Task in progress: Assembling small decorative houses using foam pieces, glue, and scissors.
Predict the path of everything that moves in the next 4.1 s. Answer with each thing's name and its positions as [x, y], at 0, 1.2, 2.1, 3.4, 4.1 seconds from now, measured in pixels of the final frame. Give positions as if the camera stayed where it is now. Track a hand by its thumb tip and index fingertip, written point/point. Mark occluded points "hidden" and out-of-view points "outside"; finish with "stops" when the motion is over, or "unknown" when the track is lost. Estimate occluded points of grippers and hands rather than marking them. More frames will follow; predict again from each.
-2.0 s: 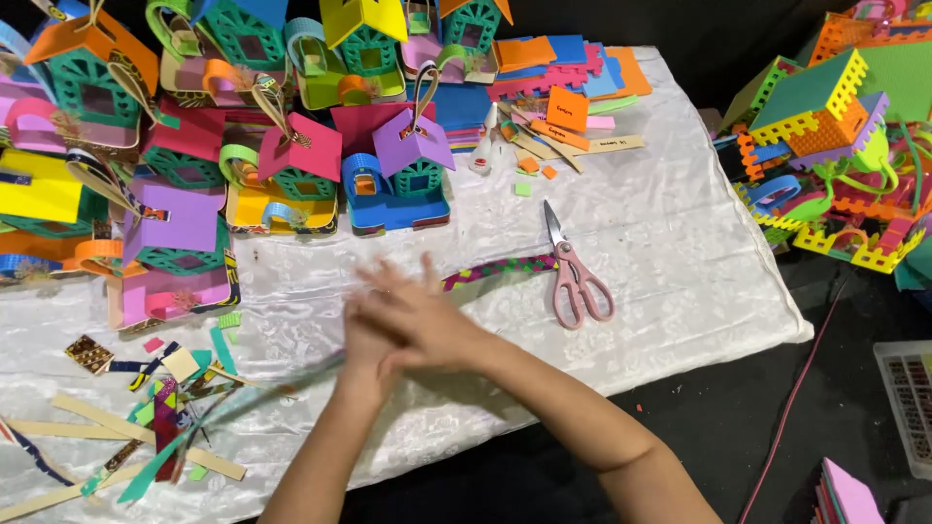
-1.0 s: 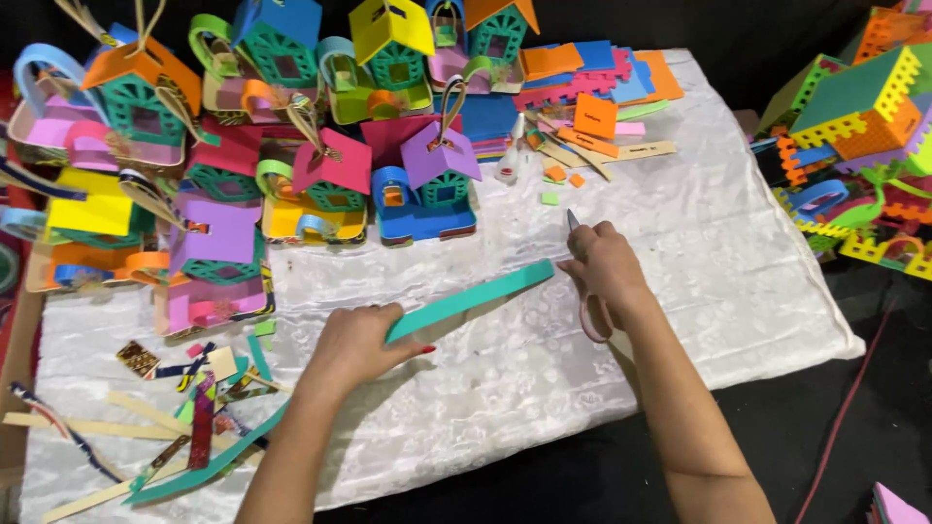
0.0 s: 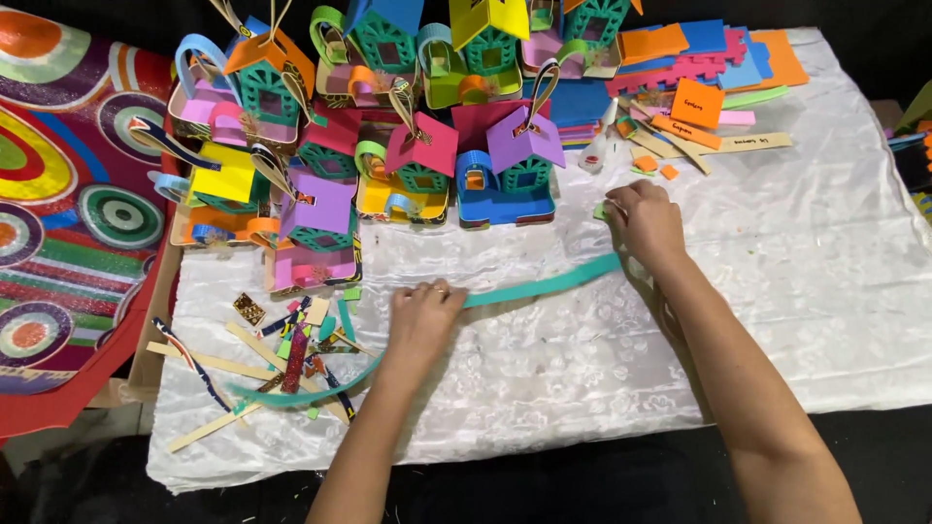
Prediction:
long teal foam strip with patterned back: [422, 311] [400, 327] [400, 327] [355, 350] [401, 326]
foam house with purple roof and blue base: [510, 172] [526, 183] stops
left hand: [462, 314]/[462, 301] [485, 227]/[476, 213] [472, 183]/[494, 159] [434, 324]/[428, 323] [484, 302]/[477, 295]
right hand: [611, 209]/[612, 197] [567, 232]/[561, 224] [563, 230]/[556, 226] [555, 266]/[549, 254] [675, 173]/[678, 158]

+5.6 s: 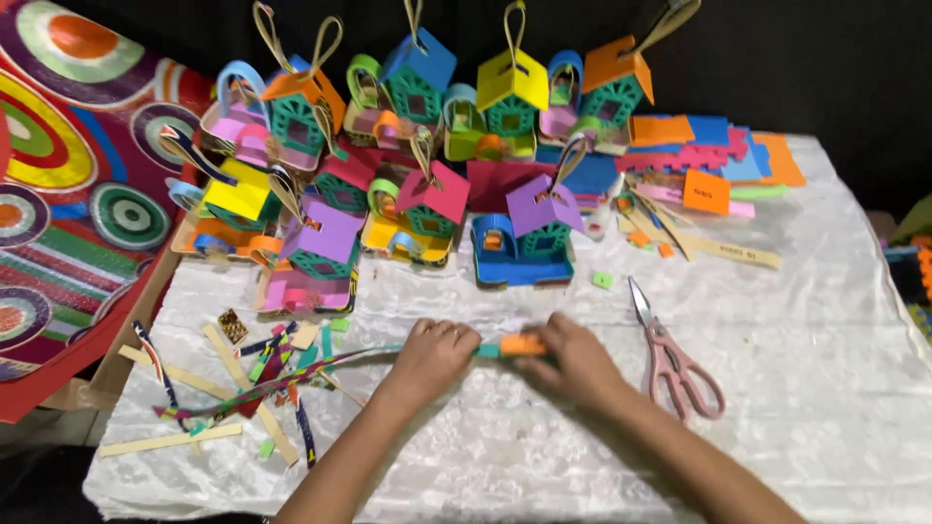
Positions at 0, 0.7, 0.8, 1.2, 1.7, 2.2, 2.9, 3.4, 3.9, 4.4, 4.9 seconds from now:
long teal foam strip with patterned back: [349, 358] [306, 349] [305, 349] [302, 362] [290, 364] [261, 375] [255, 377] [250, 375] [257, 376] stops
narrow orange strip labeled Gapura: [524, 345] [605, 297] [629, 276] [639, 243] [595, 280] [638, 249] [505, 323] [526, 338] [568, 402] [511, 360] [570, 391]
left hand: [470, 350]/[471, 344] [370, 354]/[380, 337] [369, 362]/[372, 336] [496, 361]/[501, 341] [482, 331]/[484, 303] [445, 343]/[448, 313] [461, 343]/[466, 315] [462, 343]/[466, 316] [464, 343]/[469, 315] [467, 343]/[470, 315] [498, 365]/[497, 350]
right hand: [521, 368]/[520, 333] [601, 317]/[605, 285] [622, 294]/[632, 269] [652, 263]/[650, 241] [603, 288]/[602, 274] [642, 272]/[644, 242] [514, 329]/[498, 312] [546, 348]/[524, 335] [585, 410]/[568, 397] [519, 371]/[513, 354] [588, 408]/[580, 396]

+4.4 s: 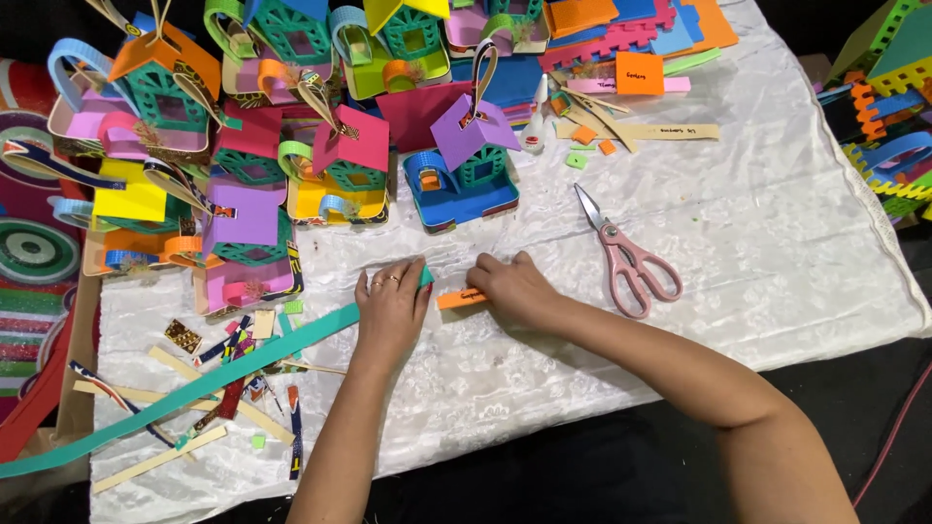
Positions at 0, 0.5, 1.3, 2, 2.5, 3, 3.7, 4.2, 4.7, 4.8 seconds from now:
narrow orange strip labeled Gapura: [467, 297] [531, 312] [497, 320] [472, 290] [475, 292] [468, 305] hidden hidden hidden [450, 307]
notched textured orange foam piece: [581, 15] [581, 15] [581, 15] [574, 8] [578, 7] outside [465, 288] [473, 293] [476, 297] [482, 277]
orange foam scrap: hidden hidden hidden hidden hidden outside [555, 221] outside [570, 4] [570, 4]
left hand: [426, 289]/[422, 261] [460, 303]/[456, 289] [496, 364]/[487, 325] [461, 288]/[478, 274] [466, 290]/[483, 278] [462, 294]/[481, 294] [459, 284]/[471, 271] [454, 286]/[477, 275] [456, 293]/[472, 281] [438, 288]/[459, 278]
right hand: [484, 302]/[474, 288] [555, 320]/[545, 311] [499, 333]/[510, 327] [572, 43]/[563, 24] [558, 40]/[565, 7] outside [597, 195]/[567, 210] [598, 8]/[620, 1] [476, 278]/[469, 256] [484, 258]/[478, 232]

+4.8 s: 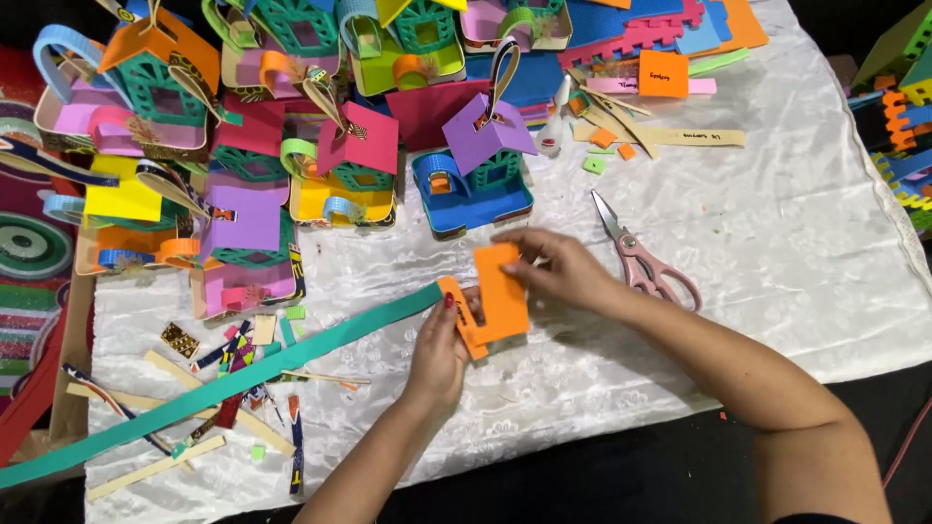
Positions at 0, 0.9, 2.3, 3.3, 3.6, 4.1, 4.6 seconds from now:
narrow orange strip labeled Gapura: [463, 317] [474, 292] [482, 302] [487, 308] [491, 313] [494, 308] [488, 302]
notched textured orange foam piece: [501, 293] [475, 327] [502, 331] [506, 332] [510, 333] [513, 327] [506, 322]
left hand: [451, 298]/[473, 287] [447, 299]/[391, 272] [440, 302]/[429, 285] [447, 309]/[448, 294] [452, 314]/[450, 302] [453, 313]/[451, 296] [445, 311]/[441, 293]
right hand: [501, 269]/[495, 241] [496, 313]/[495, 288] [528, 308]/[524, 295] [532, 305]/[525, 289] [536, 306]/[527, 292] [537, 305]/[529, 288] [532, 309]/[523, 280]

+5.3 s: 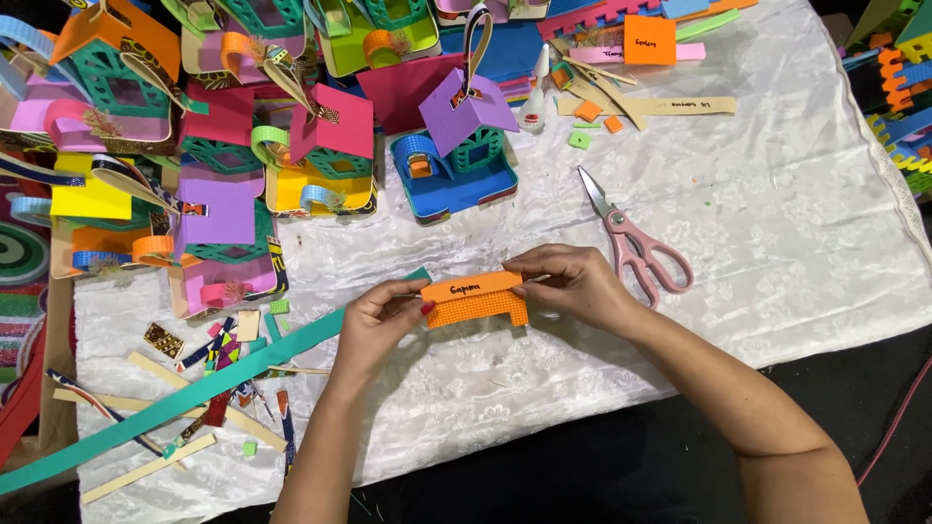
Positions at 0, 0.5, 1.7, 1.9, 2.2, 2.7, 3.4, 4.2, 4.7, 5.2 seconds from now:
narrow orange strip labeled Gapura: [469, 287] [471, 288] [473, 284] [473, 283] [473, 284] [473, 284] [470, 284] [472, 281] [504, 249] [506, 245]
notched textured orange foam piece: [475, 309] [477, 304] [478, 303] [479, 303] [480, 303] [477, 303] [475, 302] [481, 302] [467, 296] [422, 250]
large glossy sheet with colorful circles: [22, 262] [22, 262] [22, 262] [22, 262] [22, 262] [22, 262] [62, 418] [83, 410] stops
left hand: [435, 307]/[426, 280] [430, 310]/[432, 285] [437, 297]/[438, 278] [437, 299]/[437, 279] [440, 301]/[437, 279] [365, 283]/[366, 279] [195, 372]/[131, 365] [456, 291]/[459, 272] [444, 308]/[449, 272] [418, 280]/[411, 261]
right hand: [516, 290]/[505, 263] [518, 290]/[508, 268] [508, 289]/[503, 270] [509, 286]/[505, 268] [508, 287]/[503, 269] [507, 287]/[503, 267] [506, 287]/[498, 267] [506, 284]/[501, 264] [534, 263]/[532, 245] [624, 280]/[639, 226]

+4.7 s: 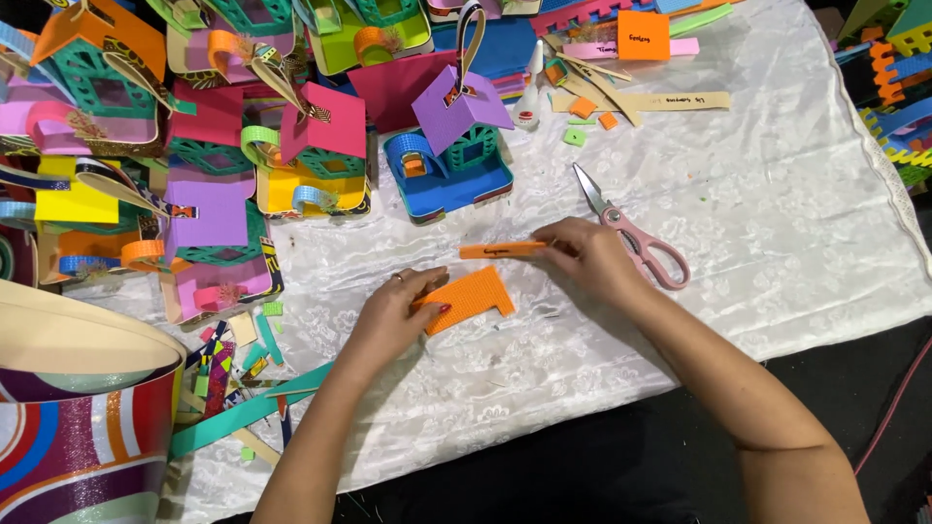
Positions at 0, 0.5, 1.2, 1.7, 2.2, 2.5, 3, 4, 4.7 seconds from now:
narrow orange strip labeled Gapura: [501, 250] [502, 246] [502, 246] [477, 264] [447, 284] [435, 285] [439, 294] hidden hidden
notched textured orange foam piece: [465, 298] [417, 253] [391, 243] [412, 251] [420, 244] [398, 240] [404, 235] [409, 251] [410, 256]
pink-handled scissors: [626, 233] [619, 240] [554, 268] [498, 242] [469, 227] [455, 253] [462, 279] [457, 300] [454, 312]
left hand: [441, 311]/[445, 274] [414, 283]/[406, 264] [393, 281]/[381, 262] [418, 290]/[399, 266] [435, 284]/[424, 266] [412, 268]/[401, 264] [415, 274]/[407, 271] [441, 297]/[435, 285] [446, 306]/[439, 289]
right hand: [531, 264]/[529, 245] [622, 279]/[636, 225] [595, 307]/[563, 263] [531, 264]/[517, 222] [460, 282]/[467, 218] [456, 281]/[463, 228] [463, 291]/[463, 247] [472, 295]/[452, 267] [484, 295]/[452, 277]

